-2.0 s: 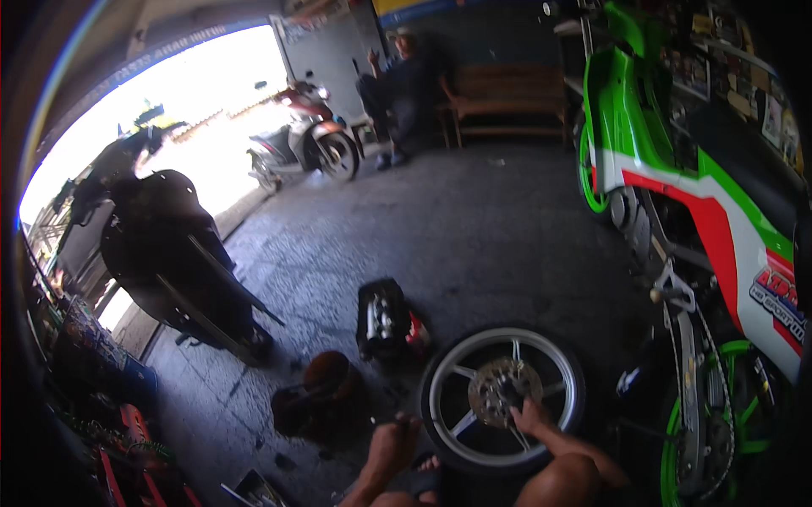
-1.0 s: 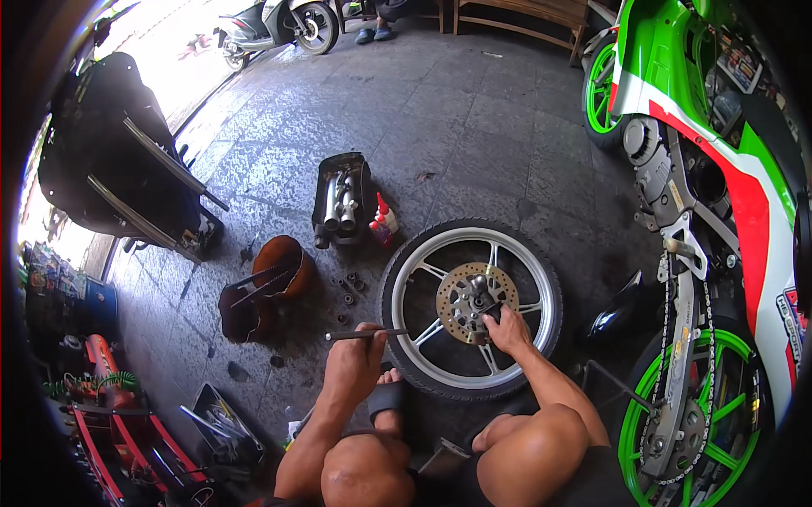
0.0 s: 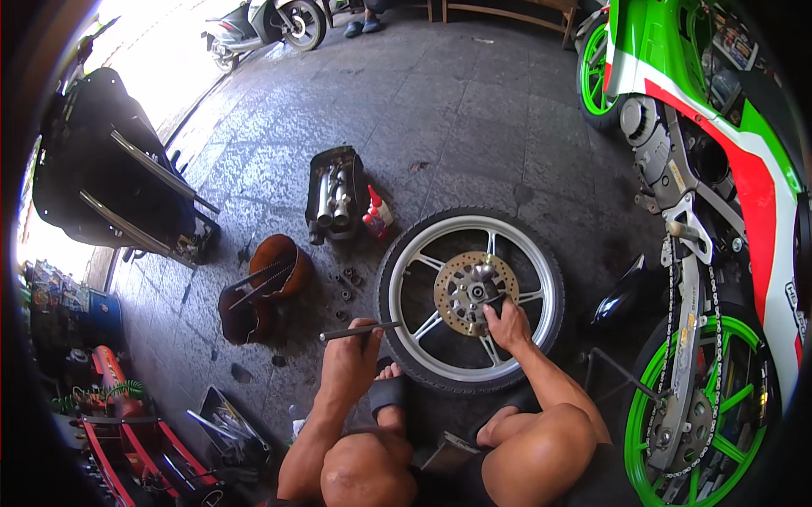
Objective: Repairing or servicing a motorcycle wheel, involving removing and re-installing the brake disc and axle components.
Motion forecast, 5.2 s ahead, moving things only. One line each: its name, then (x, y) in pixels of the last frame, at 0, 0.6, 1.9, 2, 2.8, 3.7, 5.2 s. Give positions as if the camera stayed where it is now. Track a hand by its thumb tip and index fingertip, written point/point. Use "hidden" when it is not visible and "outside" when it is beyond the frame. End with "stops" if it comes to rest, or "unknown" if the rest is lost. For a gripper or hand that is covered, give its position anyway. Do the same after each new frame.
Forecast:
ball-peen hammer with black grip: (490, 289) (496, 291) (486, 299) (487, 296) (515, 291) (547, 298) (577, 191)
long steel punch rod: (359, 330) (357, 331) (366, 328) (367, 327) (375, 322) (398, 290) (397, 288)
left hand: (378, 332)/(374, 329) (374, 332)/(370, 328) (383, 330)/(379, 327) (383, 330)/(380, 327) (453, 298)/(447, 295) (479, 291)/(467, 289) (474, 286)/(462, 283)
right hand: (487, 308)/(499, 304) (490, 313)/(503, 311) (487, 317)/(501, 312) (487, 318)/(502, 314) (512, 313)/(522, 311) (545, 325)/(553, 316) (574, 257)/(579, 246)

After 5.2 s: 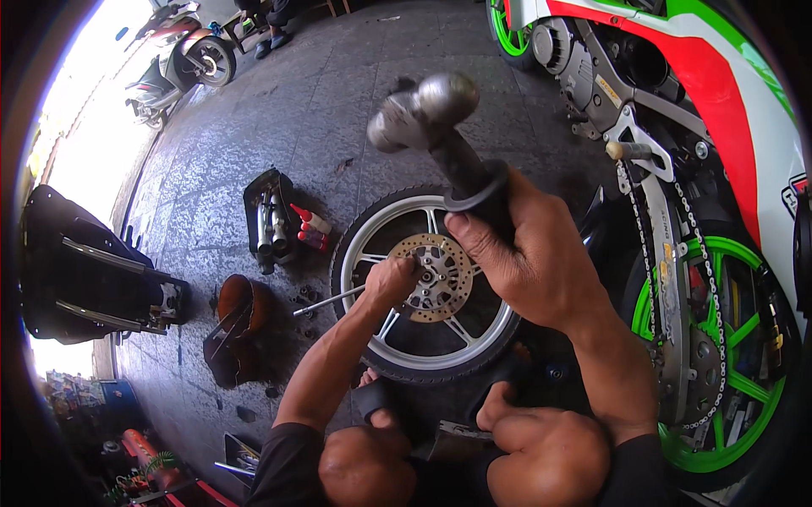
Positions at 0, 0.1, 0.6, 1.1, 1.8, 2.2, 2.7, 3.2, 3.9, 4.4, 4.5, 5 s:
ball-peen hammer with black grip: (450, 150) (438, 186) (443, 179) (452, 218) (458, 194) (443, 259) (452, 195) (474, 194) (445, 251) (458, 223) (444, 252) (438, 246)
right hand: (466, 229)/(478, 211) (450, 249)/(462, 227) (463, 258)/(471, 225) (465, 262)/(483, 244) (461, 244)/(477, 222) (449, 286)/(470, 275) (454, 259)/(460, 235) (469, 263)/(475, 237) (448, 280)/(465, 263) (454, 273)/(463, 250) (442, 277)/(459, 262) (453, 284)/(471, 272)

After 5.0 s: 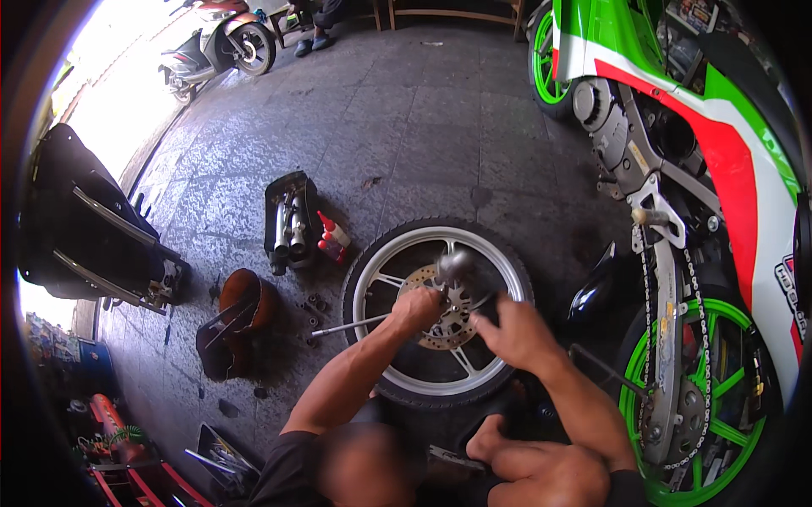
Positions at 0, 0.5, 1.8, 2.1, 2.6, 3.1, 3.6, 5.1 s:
ball-peen hammer with black grip: (467, 280) (470, 274) (469, 286) (495, 250) (503, 244) (484, 259) (477, 267) hidden
left hand: (446, 305)/(434, 308) (441, 303)/(432, 305) (440, 306)/(432, 309) (444, 306)/(433, 310) (443, 299)/(435, 299) (449, 305)/(439, 307) (442, 306)/(432, 309) (361, 475)/(362, 456)
right hand: (477, 317)/(493, 308) (470, 312)/(482, 295) (480, 320)/(499, 307) (485, 303)/(497, 284) (503, 298)/(514, 275) (490, 310)/(504, 293) (487, 308)/(503, 288) (517, 482)/(513, 478)

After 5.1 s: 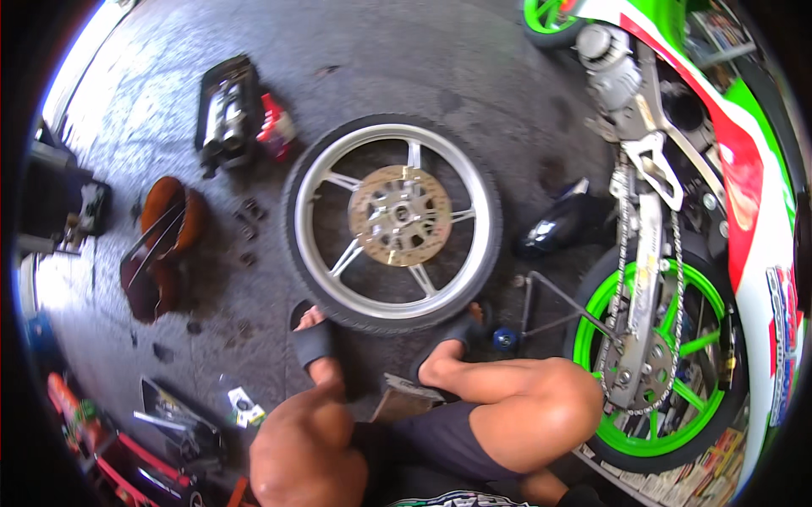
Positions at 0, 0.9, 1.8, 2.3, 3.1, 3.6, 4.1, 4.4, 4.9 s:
ball-peen hammer with black grip: hidden hidden hidden hidden hidden (447, 236) (418, 219) (421, 220) (414, 223)
left hand: (337, 439)/(333, 413) (283, 354)/(281, 364) (278, 358)/(278, 367) (276, 351)/(278, 361) (284, 346)/(283, 355) (276, 354)/(278, 364) (279, 356)/(283, 365) (275, 361)/(278, 372) (282, 343)/(284, 355)
right hand: (486, 418)/(480, 414) (499, 288)/(503, 275) (402, 226)/(401, 212) (475, 318)/(477, 315) (490, 373)/(496, 364) (442, 261)/(451, 234) (427, 246)/(439, 211) (430, 248)/(443, 212) (424, 243)/(439, 206)

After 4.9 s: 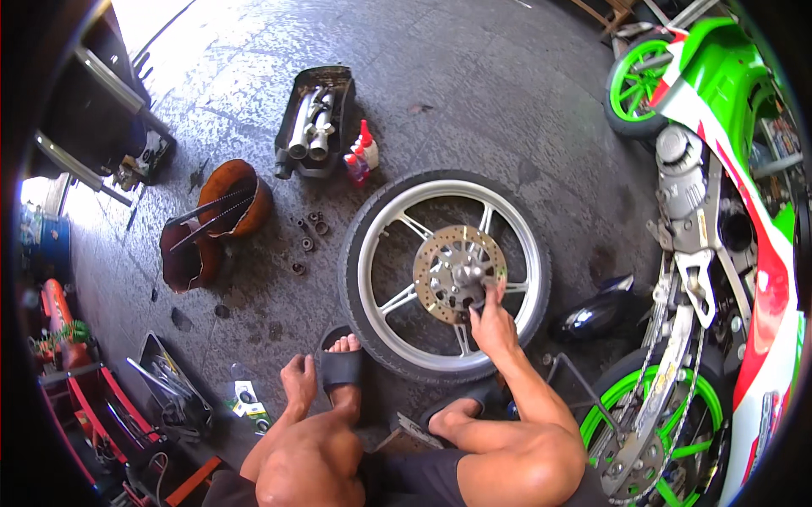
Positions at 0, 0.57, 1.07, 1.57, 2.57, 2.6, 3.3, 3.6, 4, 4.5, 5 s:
silver motorcycle wheel with brake disc: (449, 275) (449, 275) (449, 276) (462, 275) (483, 278) (482, 278) (456, 275) stops
left hand: (308, 355)/(306, 366) (327, 268)/(321, 275) (350, 224)/(339, 231) (332, 208)/(338, 227) (355, 279)/(356, 256) (354, 278)/(357, 256) (315, 404)/(307, 397) (292, 421)/(290, 421) (263, 426)/(265, 429) (284, 422)/(285, 425) (294, 351)/(296, 353)
right hand: (476, 306)/(499, 276) (474, 438)/(487, 431) (545, 322)/(548, 320) (589, 299)/(579, 303) (599, 333)/(576, 323) (596, 333)/(574, 324) (545, 343)/(528, 339) (546, 334)/(544, 334) (607, 293)/(603, 285) (537, 348)/(532, 322) (577, 419)/(578, 409)

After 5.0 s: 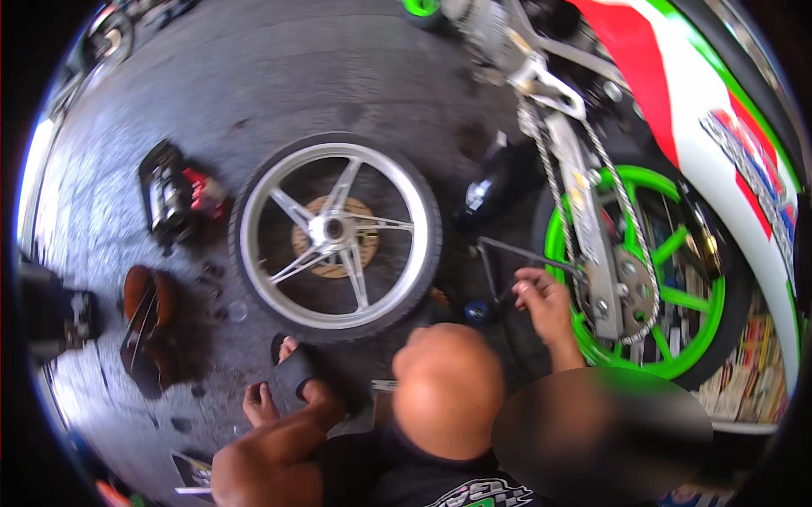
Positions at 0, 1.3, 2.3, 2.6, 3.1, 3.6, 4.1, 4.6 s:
left hand: (262, 384)/(265, 384) (208, 270)/(203, 272) (324, 254)/(316, 241) (329, 277)/(325, 266) (306, 325)/(301, 315) (304, 416)/(312, 423) (305, 465)/(295, 472) (277, 437)/(269, 437)
right hand: (521, 285)/(518, 276) (472, 325)/(473, 322) (462, 321)/(460, 318) (458, 321)/(457, 318) (451, 296)/(449, 296) (442, 243)/(440, 244) (475, 225)/(474, 225) (493, 321)/(495, 324)

